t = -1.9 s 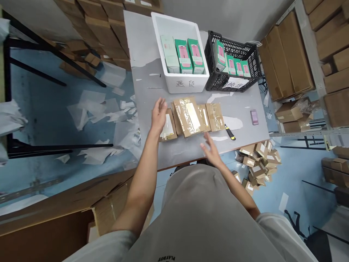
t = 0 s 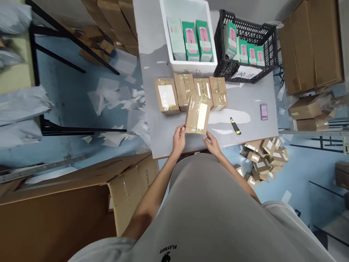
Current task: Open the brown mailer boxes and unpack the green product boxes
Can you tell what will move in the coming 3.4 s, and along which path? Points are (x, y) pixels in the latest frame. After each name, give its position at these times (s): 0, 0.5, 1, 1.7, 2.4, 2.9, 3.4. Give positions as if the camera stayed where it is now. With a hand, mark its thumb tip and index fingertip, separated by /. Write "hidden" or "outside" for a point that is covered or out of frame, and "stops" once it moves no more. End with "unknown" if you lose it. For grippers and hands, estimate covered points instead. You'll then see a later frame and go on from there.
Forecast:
brown mailer box with narrow white label: (198, 116) (205, 131) (202, 136) (215, 131) (204, 133) (202, 133) (218, 131)
left hand: (182, 127)/(186, 124) (189, 135)/(194, 135) (196, 138)/(194, 135) (206, 135)/(203, 131) (193, 137)/(191, 133) unknown
right hand: (200, 136)/(201, 129) (201, 151)/(202, 146) (212, 140)/(210, 135) (219, 132)/(224, 121) (216, 133)/(211, 126) (215, 133)/(213, 129) (225, 130)/(221, 129)

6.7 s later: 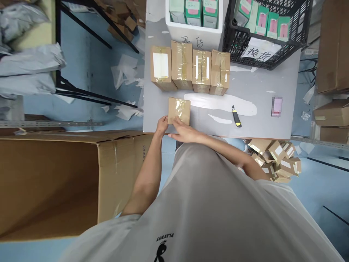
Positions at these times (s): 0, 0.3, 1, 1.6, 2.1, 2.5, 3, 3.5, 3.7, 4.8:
brown mailer box with narrow white label: (179, 111) (172, 113) (198, 112) (197, 114) (198, 111) (199, 118) (199, 114) (199, 118) (198, 115) (196, 120)
brown mailer box with wide white label: (161, 66) (161, 66) (161, 66) (161, 66) (161, 66) (161, 66) (161, 66) (161, 66) (161, 66) (156, 60)
right hand: (165, 137)/(165, 122) (166, 140)/(160, 125) (211, 105)/(209, 110) (208, 115)/(211, 115) (210, 111)/(211, 114) (209, 113)/(212, 115) (213, 112)/(214, 115) (212, 121)/(210, 118) (213, 121)/(211, 118) unknown

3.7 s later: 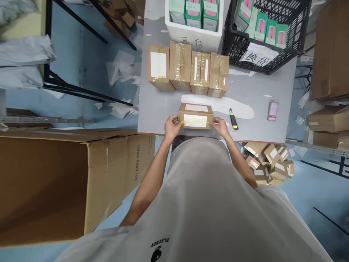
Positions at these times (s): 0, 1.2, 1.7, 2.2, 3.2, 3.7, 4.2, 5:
brown mailer box with narrow white label: (196, 116) (194, 122) (194, 122) (197, 120) (204, 118) stops
brown mailer box with wide white label: (159, 66) (154, 58) (135, 51) (139, 66) stops
taped brown mailer box: (181, 64) (176, 65) (160, 58) (161, 66) stops
brown mailer box with two white strips: (200, 71) (196, 71) (182, 65) stops
brown mailer box with small white mark: (219, 74) (215, 72) (202, 67) stops
yellow and black utility knife: (233, 119) (233, 119) (233, 119) (232, 116) (224, 123) (209, 118) (198, 121) (195, 122)
left hand: (182, 122)/(178, 117) (153, 77)/(150, 70) (136, 73)/(133, 69) unknown

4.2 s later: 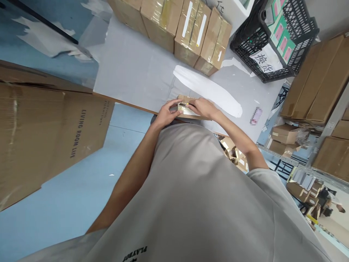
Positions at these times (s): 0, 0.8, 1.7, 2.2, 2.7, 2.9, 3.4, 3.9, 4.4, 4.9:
brown mailer box with narrow white label: (191, 108) (192, 106) (185, 107) (183, 106) (186, 106) stops
yellow and black utility knife: (191, 107) (189, 107) (207, 112) (233, 123) (215, 116) (213, 115) (213, 113) (215, 115) stops
left hand: (184, 112)/(182, 101) (183, 112)/(181, 100) (177, 105)/(176, 97) (176, 100)/(173, 95) (180, 100)/(177, 95) (181, 101)/(178, 95) (179, 99)/(175, 96) (180, 102)/(174, 99) stops
right hand: (185, 105)/(190, 108) (186, 108)/(189, 109) (200, 113)/(204, 113) (223, 121)/(222, 123) (207, 114)/(207, 114) (206, 113)/(207, 112) (205, 113)/(206, 112) (209, 116)/(208, 115) (212, 115)/(212, 115) (215, 116)/(210, 117)

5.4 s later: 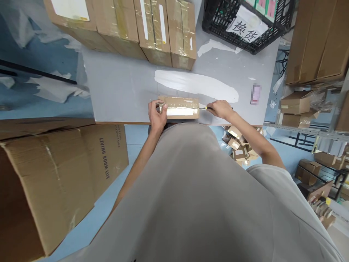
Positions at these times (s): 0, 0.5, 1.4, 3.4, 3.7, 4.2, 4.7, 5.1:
brown mailer box with narrow white label: (180, 108) (167, 108) (189, 97) (189, 98) (189, 99) (189, 101) (191, 102) (192, 98)
yellow and black utility knife: (210, 108) (197, 109) (206, 88) (184, 114) (210, 93) (207, 104) stops
left hand: (167, 104)/(161, 104) (146, 104)/(140, 103) (176, 94)/(172, 92) (174, 96)/(170, 93) (179, 99)/(170, 92) (179, 101)/(176, 93) (179, 95)/(176, 92) (204, 108)/(205, 99)
right hand: (210, 110)/(211, 111) (182, 109)/(193, 112) (199, 89)/(203, 89) (181, 112)/(182, 113) (205, 93)/(205, 96) (204, 104)/(203, 106) (207, 104)/(205, 103) (207, 106)/(205, 102)

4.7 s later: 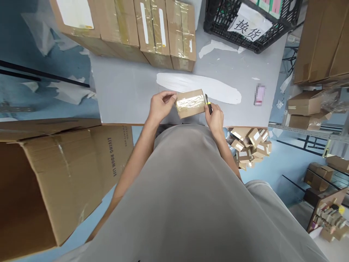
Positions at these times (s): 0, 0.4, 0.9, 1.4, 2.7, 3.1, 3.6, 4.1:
yellow and black utility knife: (209, 106) (208, 106) (205, 105) (207, 108) (212, 100) (185, 108) (183, 107) (207, 109)
left hand: (178, 97)/(176, 94) (204, 110)/(205, 101) (203, 113)/(205, 99) (204, 114)/(205, 100) (177, 112)/(173, 105) stops
right hand: (207, 105)/(205, 105) (207, 107)/(205, 103) (205, 108)/(203, 104) (209, 114)/(207, 111) (207, 101)/(208, 107) (183, 109)/(188, 109) (181, 110)/(185, 109) (200, 110)/(200, 112)

